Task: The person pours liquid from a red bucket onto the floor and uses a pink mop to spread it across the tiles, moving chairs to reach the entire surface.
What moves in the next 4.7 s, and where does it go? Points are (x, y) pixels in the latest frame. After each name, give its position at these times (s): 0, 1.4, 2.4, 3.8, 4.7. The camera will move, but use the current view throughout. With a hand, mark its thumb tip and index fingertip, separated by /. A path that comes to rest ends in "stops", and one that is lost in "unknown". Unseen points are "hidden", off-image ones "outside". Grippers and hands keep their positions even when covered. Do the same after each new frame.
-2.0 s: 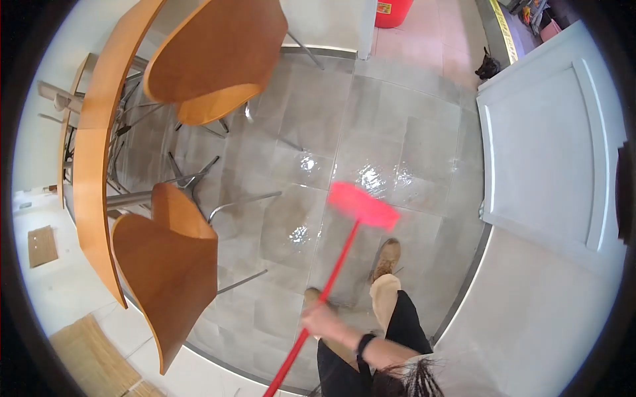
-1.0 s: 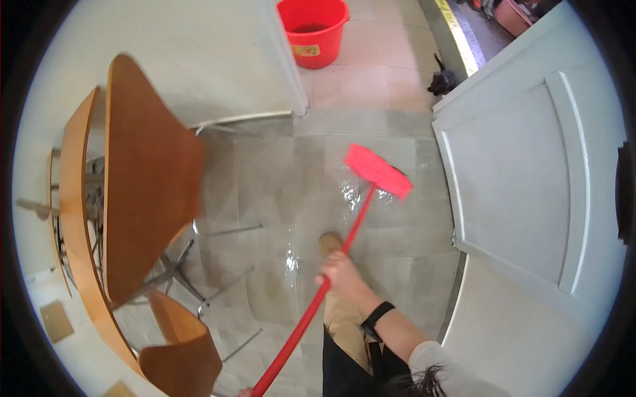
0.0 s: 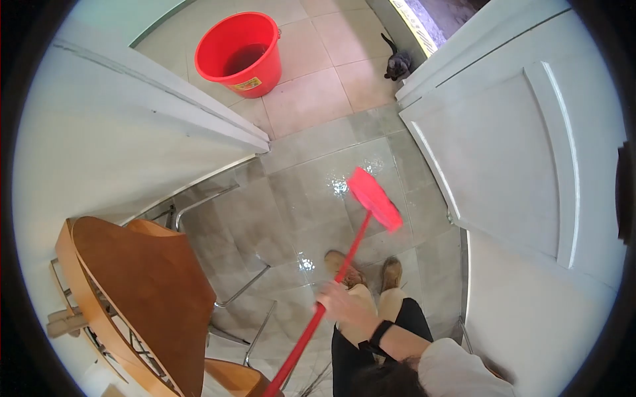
pink mop with red handle: (350, 258) (296, 57) outside (245, 8) outside
left hand: outside (69, 292)/(139, 363) unknown
right hand: (317, 303)/(324, 300) (318, 150)/(314, 142) (318, 79)/(313, 76) (228, 86)/(234, 82) (289, 59)/(294, 53)

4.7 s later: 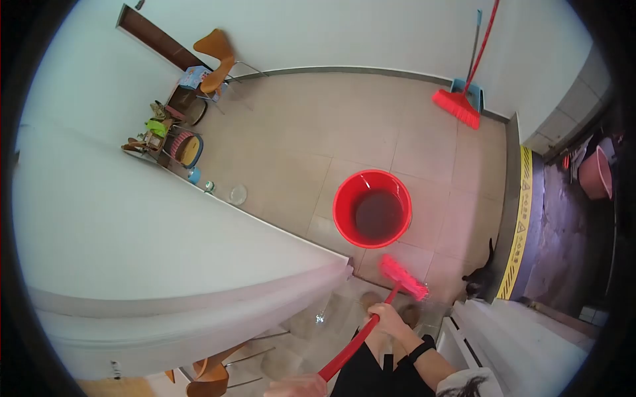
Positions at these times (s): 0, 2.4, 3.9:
pink mop with red handle: (378, 316) (261, 90) (316, 21)
red plastic bucket: (372, 208) (418, 102) (408, 46)
left hand: outside (129, 125)/(139, 134) outside/(244, 4)
right hand: (367, 321)/(373, 317) (421, 93)/(425, 102) (425, 52)/(431, 55)

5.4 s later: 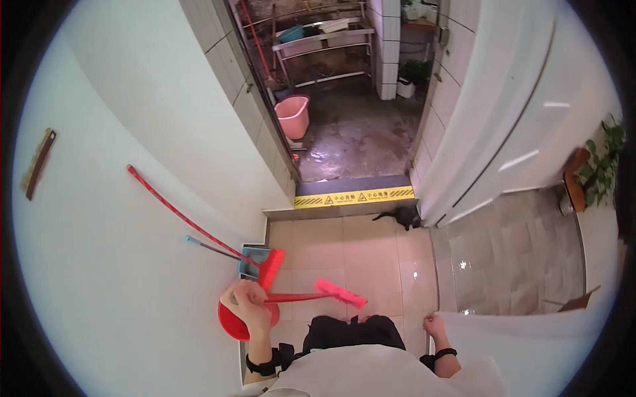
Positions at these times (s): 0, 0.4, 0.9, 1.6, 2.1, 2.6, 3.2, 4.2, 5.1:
pink mop with red handle: (296, 297) (315, 214) (293, 112) (295, 52) (258, 58) (247, 99) (274, 117) hidden hidden
left hand: (236, 278)/(245, 299) (270, 190)/(276, 204) (260, 81)/(259, 87) (291, 13)/(287, 18) (262, 36)/(262, 36) (259, 50)/(247, 52) (282, 63)/(281, 67) (399, 157)/(403, 161) (484, 213)/(482, 213)
right hand: (425, 319)/(424, 319) (332, 242)/(333, 224) (312, 142)/(310, 133) (303, 85)/(299, 82) (272, 77)/(268, 77) (253, 97)/(251, 97) (267, 113)/(261, 114) (284, 152)/(285, 152) (453, 267)/(449, 268)

